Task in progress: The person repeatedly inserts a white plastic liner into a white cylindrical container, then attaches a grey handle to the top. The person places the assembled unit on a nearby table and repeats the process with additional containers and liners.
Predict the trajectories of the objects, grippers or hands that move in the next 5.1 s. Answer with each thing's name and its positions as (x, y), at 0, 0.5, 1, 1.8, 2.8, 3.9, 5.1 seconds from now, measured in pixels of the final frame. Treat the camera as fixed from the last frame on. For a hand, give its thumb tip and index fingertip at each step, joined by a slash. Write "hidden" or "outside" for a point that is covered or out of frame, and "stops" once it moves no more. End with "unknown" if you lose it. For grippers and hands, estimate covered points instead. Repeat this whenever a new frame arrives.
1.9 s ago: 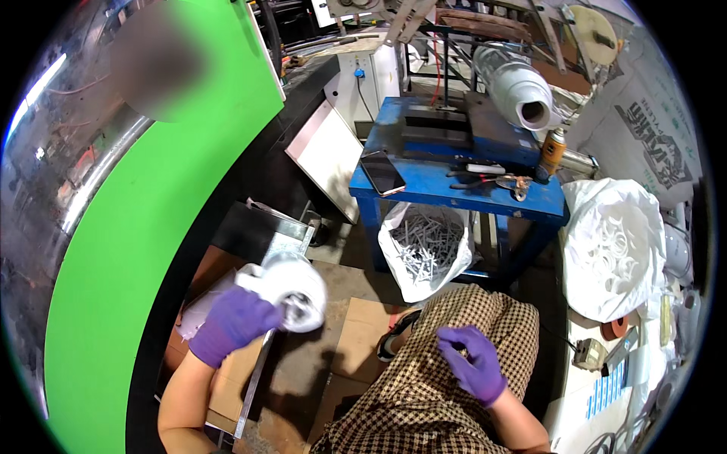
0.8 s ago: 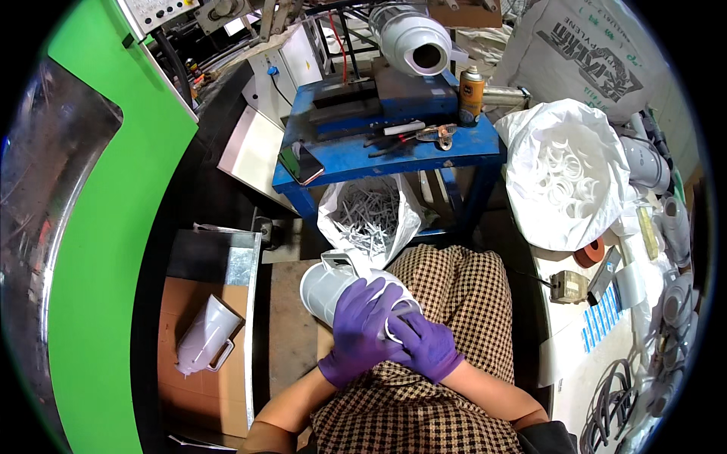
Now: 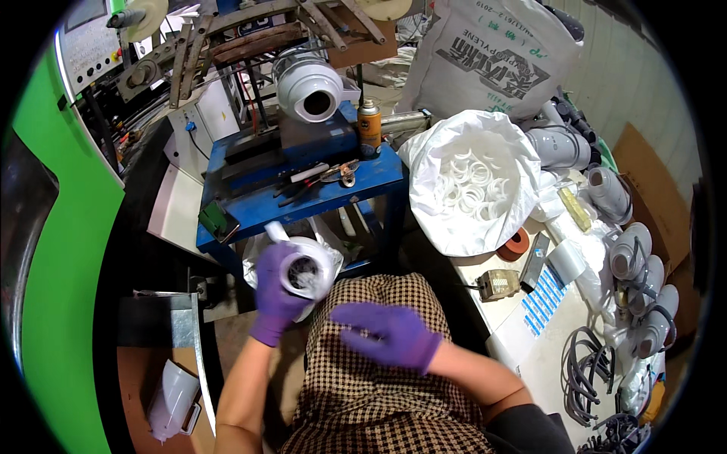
white plastic jug shell: (304, 268) (281, 292) (295, 321) (276, 317) (331, 308) hidden (394, 304)
white plastic ring liner: hidden hidden (427, 244) (352, 337) hidden hidden hidden
left hand: (314, 278)/(298, 256) (296, 330)/(257, 293) (324, 342)/(302, 307) (345, 342)/(319, 300) (353, 351)/(349, 323) (355, 355)/(356, 324) (378, 405)/(390, 396)
right hand: (346, 343)/(338, 314) (476, 196)/(477, 191) (436, 264)/(431, 249) (357, 354)/(335, 344) (418, 345)/(408, 340) (480, 209)/(466, 183) (480, 274)/(481, 275)

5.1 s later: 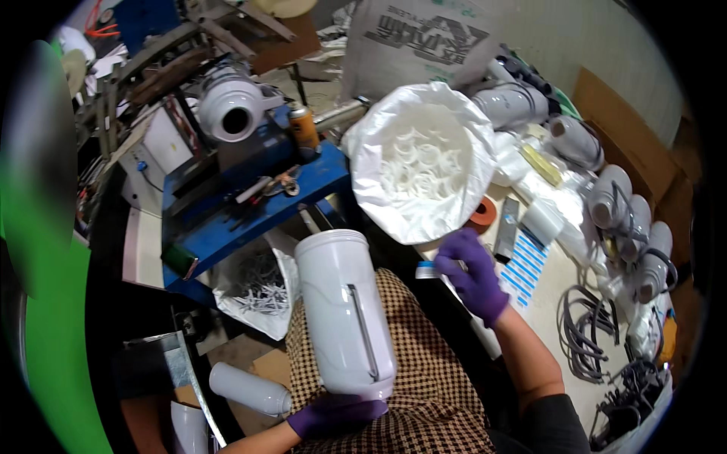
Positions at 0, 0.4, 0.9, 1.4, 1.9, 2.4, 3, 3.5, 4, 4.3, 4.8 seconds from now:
white plastic jug shell: (346, 316) (344, 319) (290, 328) (162, 284) (228, 107) stops
white plastic jug shell: (231, 104) (231, 104) (231, 104) (275, 163) (405, 338) (376, 334) (356, 319) (306, 325) (357, 335) (345, 347) (333, 354)
grey curved handle: hidden hidden hidden hidden hidden hidden hidden hidden (634, 273) (342, 144) (217, 376)
small blue and white sticker: (427, 269) (347, 258) (299, 264) hidden hidden hidden hidden hidden hidden hidden hidden
left hand: (370, 411)/(382, 399) (355, 407)/(374, 396) (281, 400)/(253, 367) (187, 377)/(156, 351) (259, 131)/(252, 103) (370, 284)/(392, 245) (329, 222)/(326, 206) (248, 255)/(263, 247) (323, 241)/(335, 243) (290, 256)/(306, 253) (276, 276)/(306, 261)
right hand: (439, 261)/(441, 261) (346, 256)/(352, 251) (319, 243)/(324, 232) (325, 231)/(337, 204) (452, 310)/(459, 282) (441, 239)/(440, 210) (446, 234)/(446, 223) (551, 320)/(556, 310) (630, 285)/(639, 271) (415, 219)/(394, 202) (324, 340)/(314, 323)

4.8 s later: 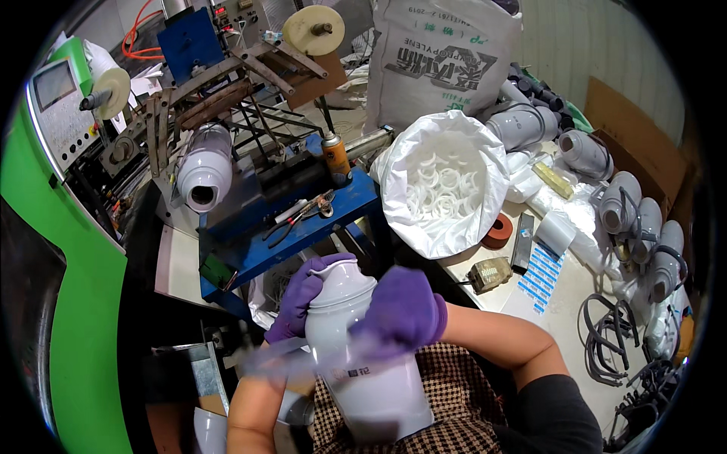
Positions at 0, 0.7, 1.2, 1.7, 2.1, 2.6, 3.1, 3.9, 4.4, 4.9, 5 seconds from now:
white plastic jug shell: (363, 352) (387, 341) (375, 351) (386, 350) (488, 222) (648, 183) hidden hidden hidden hidden hidden
white plastic jug shell: (250, 393) (250, 393) (250, 393) (250, 393) (250, 393) (250, 393) (250, 393) (253, 414) (303, 402) (252, 390) (257, 379)
grey curved handle: (261, 361) (370, 193) (361, 193) (393, 262) hidden hidden hidden hidden hidden hidden hidden
left hand: (318, 279)/(342, 269) (332, 303)/(332, 250) (314, 257)/(335, 275) (351, 335)/(366, 307) (345, 326)/(339, 299) (323, 365)/(317, 348) (329, 442)/(324, 443) outside/(269, 453) (327, 402)/(314, 388) (281, 405)/(250, 384) (300, 400)/(265, 371)
right hand: (358, 331)/(352, 315) (412, 240)/(382, 246) (426, 223)/(382, 248) (379, 271)/(346, 254) (597, 200)/(572, 176) (644, 181)/(635, 178) (574, 240)/(571, 227) (474, 286)/(465, 279) (461, 317)/(453, 311) (382, 366)/(371, 350) (345, 408)/(326, 392)

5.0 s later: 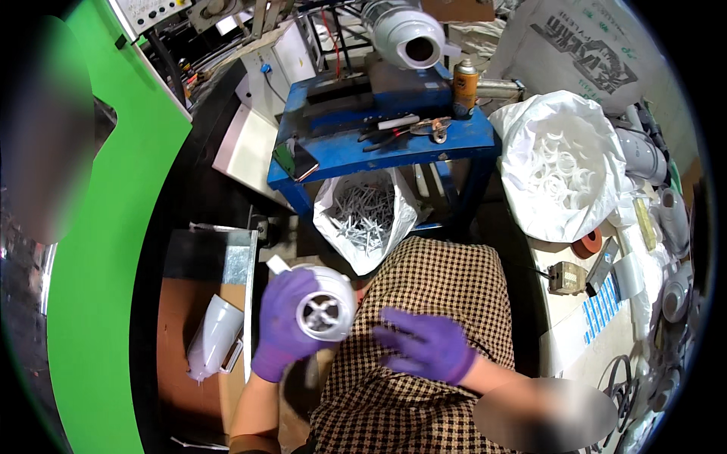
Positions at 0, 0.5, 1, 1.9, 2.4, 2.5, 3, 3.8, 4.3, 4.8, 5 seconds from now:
white plastic jug shell: (320, 303) (415, 283) (488, 263) (419, 245) (369, 265) (364, 264) (359, 265) (500, 274) (499, 280) (469, 272) (463, 273)
white plastic ring liner: hidden hidden hidden hidden (433, 365) (437, 363) (392, 296) hidden hidden hidden hidden
small blue and white sticker: hidden hidden hidden hidden hidden hidden hidden hidden (589, 335) (571, 301) (495, 230)
left hand: (342, 331)/(319, 287) (430, 314)/(423, 290) (407, 278)/(409, 254) (373, 312)/(350, 273) (390, 309)/(367, 271) (389, 305)/(366, 267) (396, 298)/(382, 258) (424, 318)/(424, 287) (418, 381)/(434, 374) (419, 373)/(437, 374) (418, 373)/(441, 373)
right hand: (389, 358)/(381, 335) (384, 338)/(390, 313) (388, 319)/(377, 289) (560, 184)/(563, 179) (431, 376)/(436, 358) (437, 374)/(444, 363) (401, 321)/(394, 304) (404, 335)/(397, 322) (580, 341)/(589, 335) (573, 305)/(575, 304) (507, 227)/(505, 231)

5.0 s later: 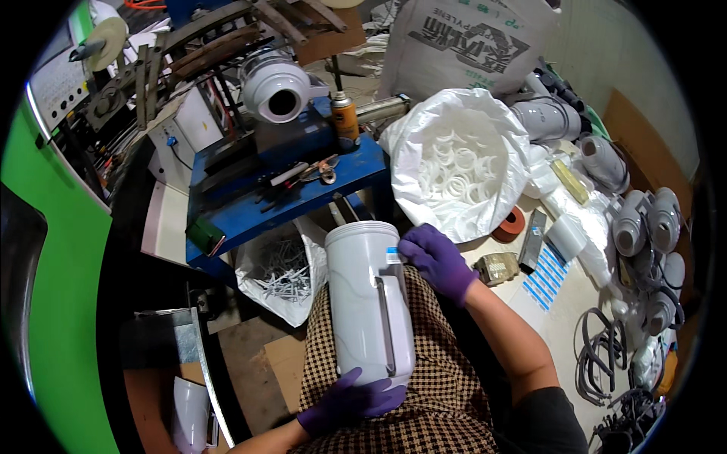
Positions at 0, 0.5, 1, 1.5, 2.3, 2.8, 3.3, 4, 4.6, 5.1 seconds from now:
white plastic jug shell: (276, 85) (276, 85) (276, 85) (345, 289) (396, 311) (369, 298) (356, 314) (364, 342) (364, 351) (375, 338)
white plastic jug shell: (370, 306) (361, 309) (285, 307) (210, 204) (245, 102) stops
grey curved handle: hidden hidden hidden hidden hidden hidden (618, 320) (348, 153) (259, 388) (371, 163)
small blue and white sticker: (394, 254) (372, 247) hidden hidden hidden hidden hidden hidden hidden hidden
left hand: (376, 401)/(398, 396) (372, 400)/(386, 386) (268, 385)/(252, 353) (198, 293)/(167, 259) (386, 201)/(416, 178) (367, 400)/(397, 395) (304, 209)/(301, 213) (328, 249)/(339, 246) (334, 260)/(353, 249) (326, 240)/(325, 215)
right hand: (405, 248)/(406, 252) (376, 248)/(396, 229) (301, 166)/(305, 126) (404, 374)/(407, 367) (468, 233)/(478, 228) (565, 294)/(567, 278) (622, 327)/(627, 322) (415, 199)/(386, 209) (364, 360)/(370, 346) (416, 224)/(395, 221)

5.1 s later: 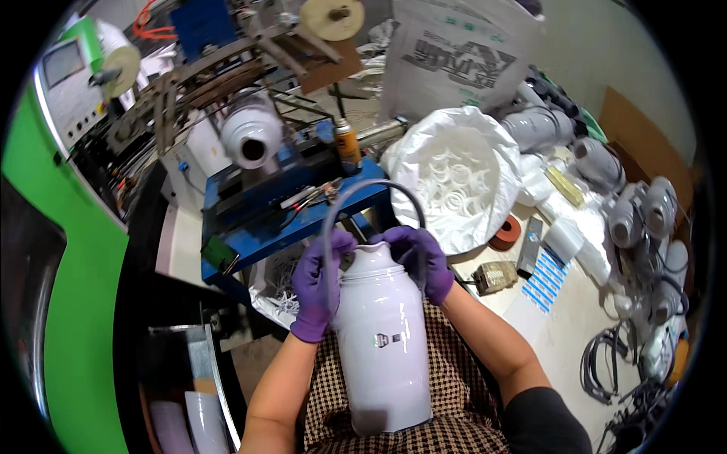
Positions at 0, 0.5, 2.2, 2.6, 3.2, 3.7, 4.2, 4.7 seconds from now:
white plastic jug shell: (381, 338) (383, 345) hidden hidden hidden (557, 162) stops
white plastic jug shell: (206, 422) (206, 422) (206, 422) (206, 422) (176, 393) (284, 369) (286, 363) (267, 299)
white plastic ring liner: hidden hidden hidden hidden (175, 399) (325, 380) (356, 383) (428, 244)
left hand: (336, 253)/(335, 230) (314, 251)/(327, 227) (257, 401)/(261, 399) outside (189, 402)/(179, 406) (343, 389)/(313, 350) (355, 378)/(349, 351) (285, 320)/(242, 292)
right hand: (417, 236)/(398, 234) (445, 229)/(415, 253) (552, 198)/(557, 195) (520, 226)/(512, 214) (432, 301)/(424, 298) (339, 401)/(319, 375) (350, 407)/(339, 384) (415, 250)/(409, 234)

